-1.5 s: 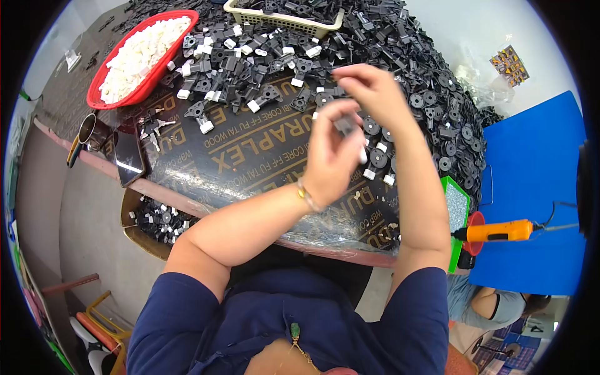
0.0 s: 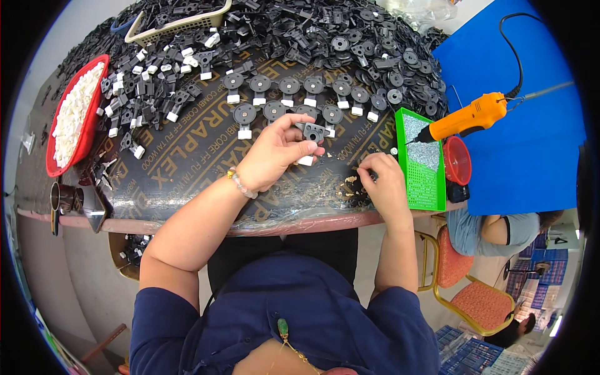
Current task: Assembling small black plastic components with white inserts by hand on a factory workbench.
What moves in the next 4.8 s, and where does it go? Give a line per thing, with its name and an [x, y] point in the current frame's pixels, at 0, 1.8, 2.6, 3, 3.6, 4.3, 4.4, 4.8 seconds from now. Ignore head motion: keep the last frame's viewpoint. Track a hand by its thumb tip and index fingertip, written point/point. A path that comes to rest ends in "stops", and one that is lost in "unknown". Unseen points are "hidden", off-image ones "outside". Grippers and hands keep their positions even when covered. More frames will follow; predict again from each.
black bracket with white insert: [311, 137] hidden [308, 134] [313, 146] [319, 156] [358, 131] stops
black round disc: hidden hidden [327, 117] [319, 139] [325, 147] [362, 125] stops
right hand: [362, 173]/[364, 168] [340, 76]/[346, 70] [329, 127]/[327, 107] [317, 154]/[326, 124] [323, 162]/[327, 137] [357, 128]/[365, 114] [360, 124]/[369, 106] [360, 258]/[361, 263]

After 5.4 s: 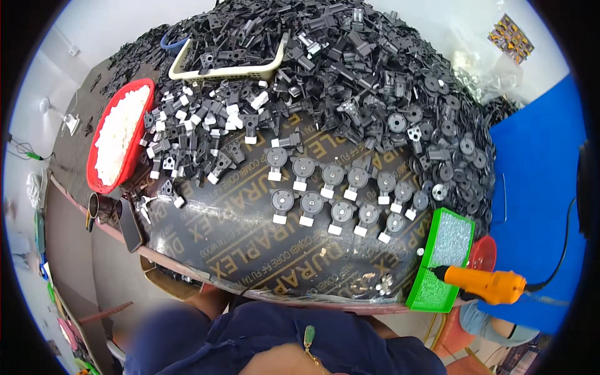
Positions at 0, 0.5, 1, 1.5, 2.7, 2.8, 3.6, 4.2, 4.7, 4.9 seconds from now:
black bracket with white insert: hidden hidden hidden hidden [287, 185] [296, 180] [310, 197] [328, 206] [328, 206] [323, 207]
left hand: [234, 238]/[245, 247] [238, 250]/[250, 258] [242, 306]/[244, 285] [254, 231]/[254, 212] [291, 206]/[299, 160] [298, 198]/[302, 168] [308, 211]/[316, 182] [323, 222]/[329, 194] [322, 216]/[330, 197] [319, 212]/[326, 197]
right hand: [367, 295]/[362, 296] [357, 277]/[354, 275] [365, 305]/[369, 306] [353, 291]/[349, 278] [392, 269]/[390, 265] [390, 269]/[390, 265] [395, 274]/[396, 272] [335, 215]/[334, 212] [393, 184]/[394, 175] [440, 175]/[445, 166]

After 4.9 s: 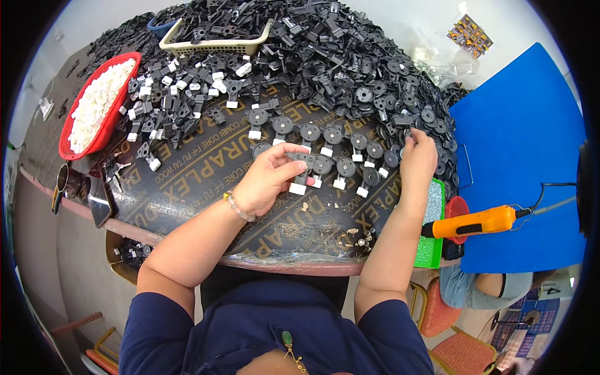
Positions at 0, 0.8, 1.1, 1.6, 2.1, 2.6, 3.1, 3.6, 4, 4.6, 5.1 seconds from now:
black bracket with white insert: [303, 169] [301, 159] [299, 158] [303, 162] [300, 167] [298, 168] [229, 146] [236, 131] stops
black round disc: hidden [326, 147] [314, 150] [319, 151] [308, 157] [305, 159] [229, 137] [236, 122] stops
black bracket with white insert: [232, 92] [232, 92] [232, 92] [232, 92] [232, 92] [232, 92] [232, 92] [238, 92] [279, 133] [301, 161] [303, 166]
left hand: [304, 164]/[308, 153] [297, 151]/[305, 143] [292, 148]/[303, 140] [297, 151]/[309, 144] [297, 152]/[310, 145] [303, 158]/[303, 139] [312, 193]/[319, 170] [305, 178]/[305, 144] [269, 128]/[272, 115] [293, 152]/[303, 142] [294, 155]/[306, 147]
right hand: [408, 140]/[412, 133] [334, 150]/[332, 140] [319, 166]/[321, 152] [319, 165]/[324, 152] [307, 176]/[314, 139] [309, 178]/[307, 142] [239, 145]/[226, 121] [243, 98]/[245, 79] [292, 140]/[289, 111] [375, 232]/[375, 226] [372, 218]/[375, 215]

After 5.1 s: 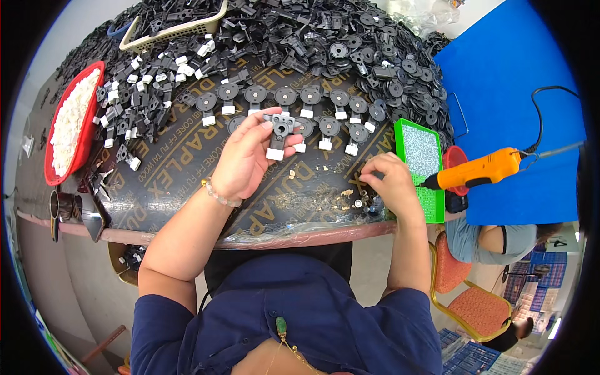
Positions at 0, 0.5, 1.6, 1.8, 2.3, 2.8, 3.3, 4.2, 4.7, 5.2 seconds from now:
black bracket with white insert: [279, 132] [293, 153] [287, 145] [292, 145] [283, 133] [286, 140] [283, 139] [212, 141] stops
black round disc: hidden hidden [382, 120] [351, 140] [306, 133] [291, 130] [288, 126] [211, 131] stops
black bracket with white insert: hidden hidden hidden hidden hidden hidden hidden hidden [216, 65] [270, 108]
left hand: [269, 123]/[282, 112] [288, 139]/[302, 133] [280, 136]/[290, 126] [283, 137]/[293, 127] [271, 124]/[283, 114] [276, 132]/[289, 116] [275, 129]/[288, 114] [307, 196]/[323, 182] [291, 175]/[299, 146] [274, 120]/[273, 95]
right hand: [365, 177]/[368, 173] [311, 143]/[307, 139] [393, 117]/[394, 121] [357, 138]/[359, 131] [312, 154]/[311, 131] [295, 150]/[297, 113] [293, 149]/[293, 109] [214, 141]/[210, 117] [226, 65]/[225, 53] [289, 118]/[276, 97]

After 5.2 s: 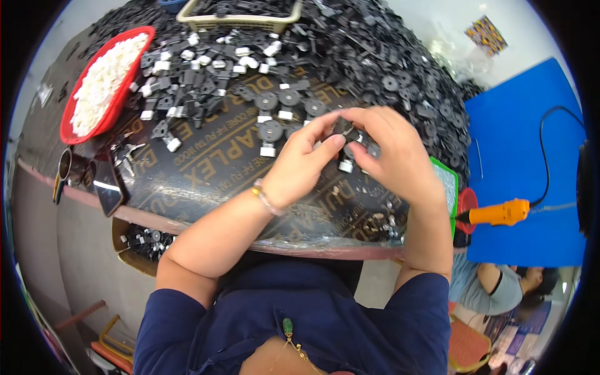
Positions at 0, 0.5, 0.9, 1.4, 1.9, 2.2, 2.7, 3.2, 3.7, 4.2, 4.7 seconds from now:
black bracket with white insert: [344, 129] [356, 171] [355, 185] [355, 189] [347, 183] [345, 174] [351, 171] [351, 182] [409, 176] [412, 183] [412, 183]
black round disc: hidden hidden hidden hidden [428, 148] [387, 185] [372, 200] [359, 175] [414, 168] [415, 174] [415, 174]
left hand: [345, 141]/[344, 117] [348, 157]/[359, 157] [356, 183]/[362, 171] [355, 183]/[362, 174] [350, 177]/[355, 169] [344, 165]/[352, 158] [343, 161]/[353, 153] [346, 171]/[358, 162] [349, 171]/[356, 156] [351, 169]/[359, 157] [349, 161]/[359, 150]
right hand: [360, 143]/[357, 122] [391, 211]/[393, 207] [383, 196]/[385, 193] [406, 162]/[407, 154] [430, 147]/[436, 148] [396, 181]/[397, 180] [369, 208]/[374, 185] [356, 191]/[364, 161] [409, 181]/[417, 157] [417, 174]/[427, 154] [303, 81]/[310, 68]

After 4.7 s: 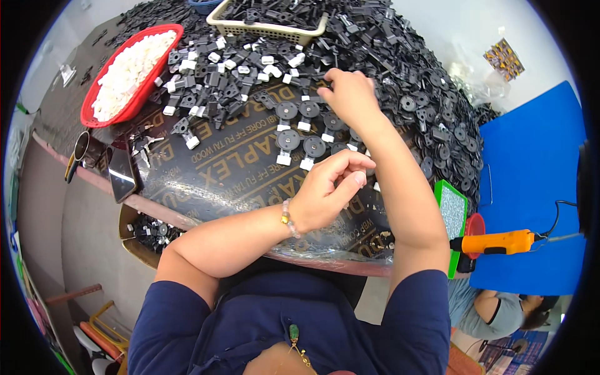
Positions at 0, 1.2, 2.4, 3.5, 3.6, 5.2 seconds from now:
black bracket with white insert: [324, 85] [361, 163] [361, 197] [356, 190] [357, 188] [256, 142]
black round disc: hidden hidden hidden [377, 219] [377, 219] [259, 132]
left hand: [361, 176]/[371, 166] [346, 155]/[359, 148] [364, 194]/[369, 182] [362, 187]/[364, 175] [362, 186]/[364, 175] [366, 220]/[390, 203]
right hand: [323, 95]/[331, 82] [405, 243]/[406, 241] [423, 169]/[424, 161] [382, 218]/[385, 212] [381, 219]/[384, 211] [258, 144]/[256, 119]

